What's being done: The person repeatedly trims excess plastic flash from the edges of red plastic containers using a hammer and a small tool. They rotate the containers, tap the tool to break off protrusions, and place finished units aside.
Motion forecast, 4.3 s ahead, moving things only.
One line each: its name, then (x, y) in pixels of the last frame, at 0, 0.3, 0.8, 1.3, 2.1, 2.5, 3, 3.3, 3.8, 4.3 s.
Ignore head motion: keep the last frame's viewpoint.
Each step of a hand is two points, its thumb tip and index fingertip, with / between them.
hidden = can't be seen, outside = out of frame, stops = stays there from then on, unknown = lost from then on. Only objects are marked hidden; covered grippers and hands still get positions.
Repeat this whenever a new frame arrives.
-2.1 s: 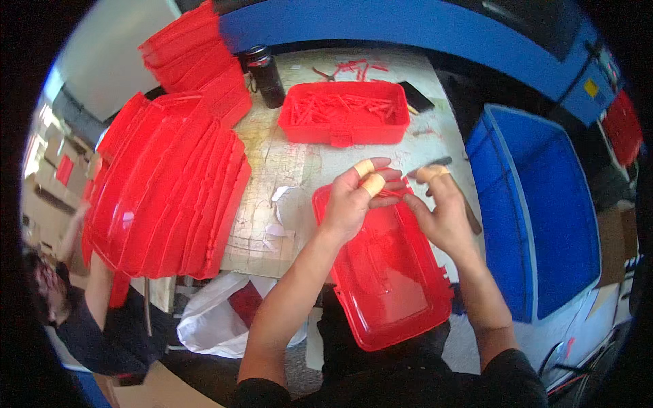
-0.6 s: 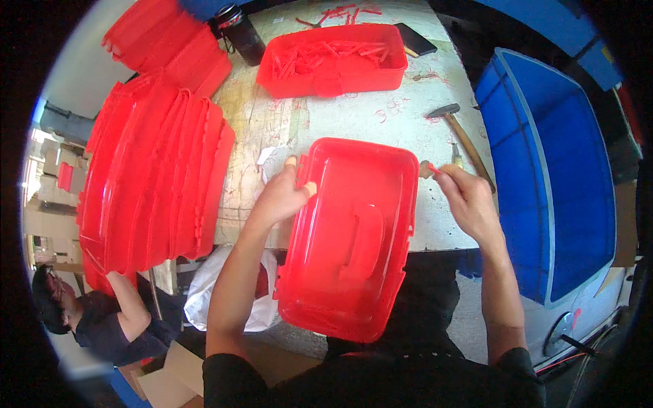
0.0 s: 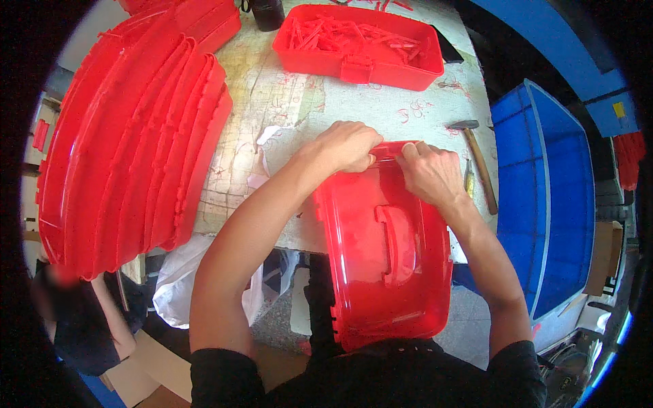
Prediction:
red plastic toolbox lid: (386, 247) (386, 242) (388, 242) (390, 241) (391, 241) (391, 239) (389, 233) stops
left hand: (370, 164)/(362, 152) (385, 163)/(368, 150) (383, 164)/(366, 156) (386, 163)/(369, 155) (384, 160)/(370, 152) (383, 155)/(372, 150) (381, 157)/(368, 148) (387, 161)/(372, 150) (384, 157)/(372, 150) (380, 154)/(371, 148)

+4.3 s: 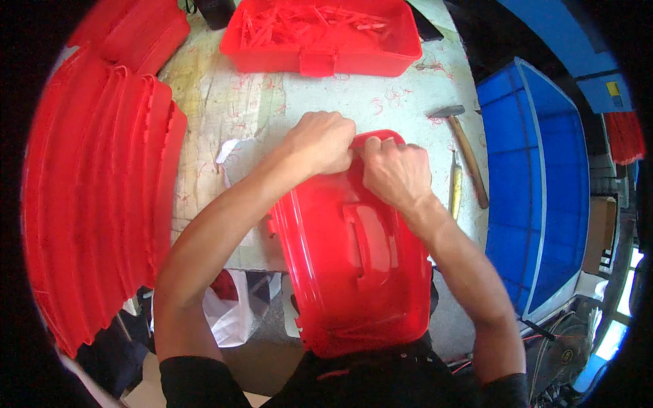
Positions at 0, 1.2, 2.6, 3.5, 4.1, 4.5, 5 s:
left hand: (343, 153)/(333, 146) (338, 166)/(340, 149) (349, 165)/(334, 149) (337, 156)/(327, 144) (337, 155)/(326, 148) (337, 157)/(324, 148) (344, 160)/(331, 145)
right hand: (374, 157)/(379, 157) (368, 157)/(373, 157) (370, 151)/(376, 151) (369, 158)/(375, 158) (364, 155)/(369, 156) (367, 159)/(371, 158) (367, 150)/(370, 139)

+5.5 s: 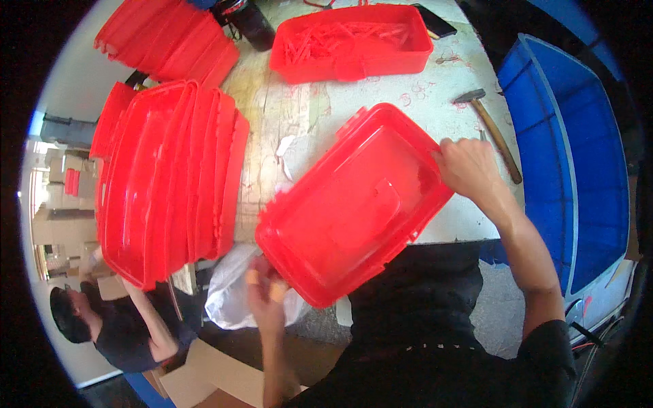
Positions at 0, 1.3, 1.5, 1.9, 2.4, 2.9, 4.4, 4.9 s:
red plastic toolbox lid: (355, 204) (427, 192) (432, 191) (426, 158) (432, 142) (418, 144) (392, 163) (320, 145)
small red plastic pin: hidden (416, 255) (420, 252) (414, 247) (415, 246) (404, 272) hidden hidden
left hand: (278, 267)/(263, 247) (381, 179)/(407, 94) (416, 203)/(447, 114) (230, 234)/(222, 207) (415, 239)/(420, 249) (406, 245)/(410, 248) (397, 244)/(397, 244) (393, 243)/(392, 246)
right hand: (440, 154)/(452, 157) (421, 260)/(414, 271) (423, 255)/(416, 268) (418, 253)/(412, 265) (418, 252)/(414, 264) (465, 219)/(472, 198) (509, 192)/(507, 161) (491, 258)/(493, 219)

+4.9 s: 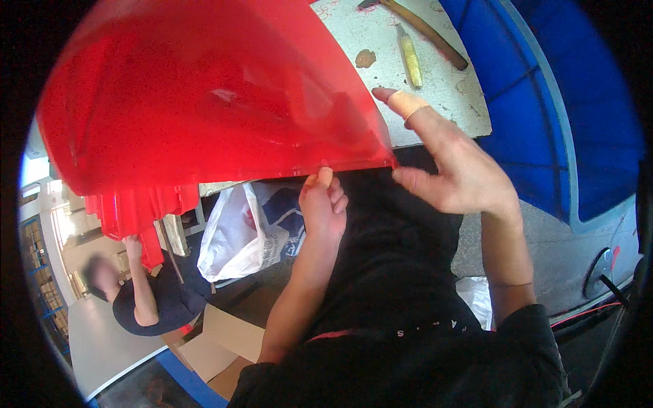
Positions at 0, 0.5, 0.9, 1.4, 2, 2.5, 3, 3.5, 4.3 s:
red plastic toolbox lid: (219, 92) (280, 78) (323, 65) (341, 56) (319, 54) (268, 102) (277, 107) (265, 121) (300, 125)
wooden-handled hammer: (420, 27) (466, 139) (481, 235) (362, 165) (541, 48) (425, 38) stops
yellow-handled trimming knife: (409, 57) (409, 57) (409, 57) (409, 57) (409, 57) (409, 57) (409, 57) (399, 32) (377, 94)
small red plastic pin: hidden hidden (335, 165) (337, 162) (339, 189) (303, 182) hidden hidden hidden
left hand: (325, 167)/(324, 171) (333, 165)/(328, 171) (339, 163)/(331, 173) (340, 162)/(335, 171) (322, 156)/(339, 161) (301, 169)/(319, 161) (268, 196)/(269, 177) (308, 178)/(301, 159) (311, 70)/(291, 59)
right hand: (416, 158)/(380, 98) (429, 36)/(431, 26) (448, 237)/(451, 208) (389, 202)/(389, 174) (513, 104)/(516, 80) (350, 123)/(332, 101) (364, 112)/(354, 112) (398, 50)/(406, 42) (378, 92)/(374, 111)

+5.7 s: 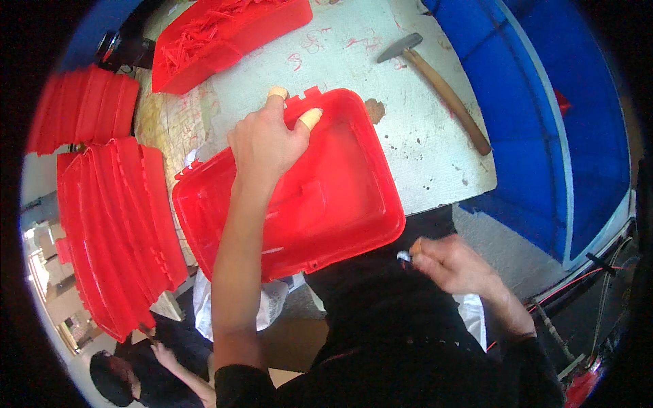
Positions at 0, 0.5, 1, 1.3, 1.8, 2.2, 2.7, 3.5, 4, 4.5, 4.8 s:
red plastic toolbox lid: (291, 189) (300, 187) (302, 185) (292, 171) (286, 211) (288, 184) (289, 187) (299, 187) (304, 185) (295, 184) (293, 184)
yellow-handled trimming knife: (410, 257) (405, 119) (434, 217) (415, 180) (424, 224) (407, 182) (399, 184) (416, 139) (432, 207) (406, 229) (487, 196)
left hand: (314, 114)/(281, 102) (320, 108)/(291, 99) (319, 107)/(291, 98) (280, 99)/(262, 92) (270, 235)/(246, 204) (323, 127)/(292, 123) (319, 122)/(290, 119) (325, 118)/(296, 115) (327, 112)/(300, 103) (322, 117)/(292, 113) (300, 127)/(283, 115)
right hand: (412, 247)/(412, 251) (408, 121)/(413, 128) (439, 222)/(453, 225) (416, 193)/(418, 184) (428, 227)/(420, 230) (413, 184)/(402, 195) (404, 183)/(395, 196) (425, 143)/(424, 143) (438, 214)/(443, 216) (405, 245)/(409, 224) (449, 195)/(452, 195)

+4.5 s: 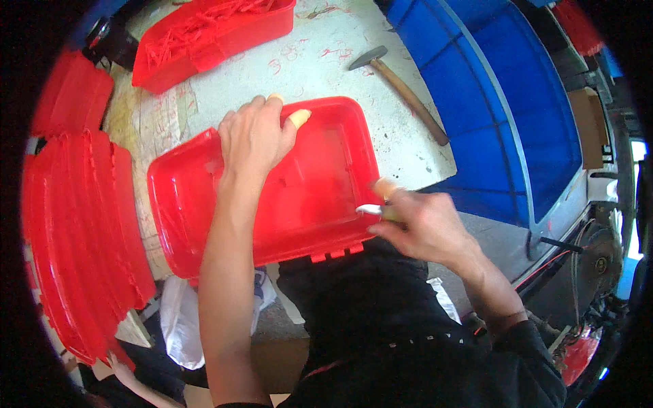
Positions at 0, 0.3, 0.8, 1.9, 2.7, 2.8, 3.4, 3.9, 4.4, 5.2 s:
red plastic toolbox lid: (265, 189) (263, 189) (234, 154) (273, 155) (273, 155) (273, 155) (273, 155) (273, 155) (273, 155) (278, 184)
yellow-handled trimming knife: (384, 212) (451, 174) (420, 120) stops
bunch of red plastic handles: hidden hidden hidden hidden hidden hidden (203, 336) (138, 184) (133, 133) (133, 133)
single red plastic handle: hidden hidden hidden hidden hidden hidden hidden hidden (154, 88) (324, 110)
left hand: (299, 116)/(270, 113) (278, 125)/(261, 115) (202, 187)/(204, 137) (233, 295)/(235, 294) (230, 262)/(227, 257) (229, 270)/(225, 264) (205, 349)/(200, 348) (119, 208)/(110, 198) (181, 124)/(161, 118) (222, 216)/(202, 216)
right hand: (384, 228)/(386, 207) (420, 176)/(421, 178) (373, 145)/(380, 95) (409, 210)/(406, 213) (389, 264)/(385, 261) (390, 260)/(385, 257) (352, 239)/(344, 240) (356, 241)/(347, 242) (236, 175)/(228, 114) (329, 131)/(329, 114)

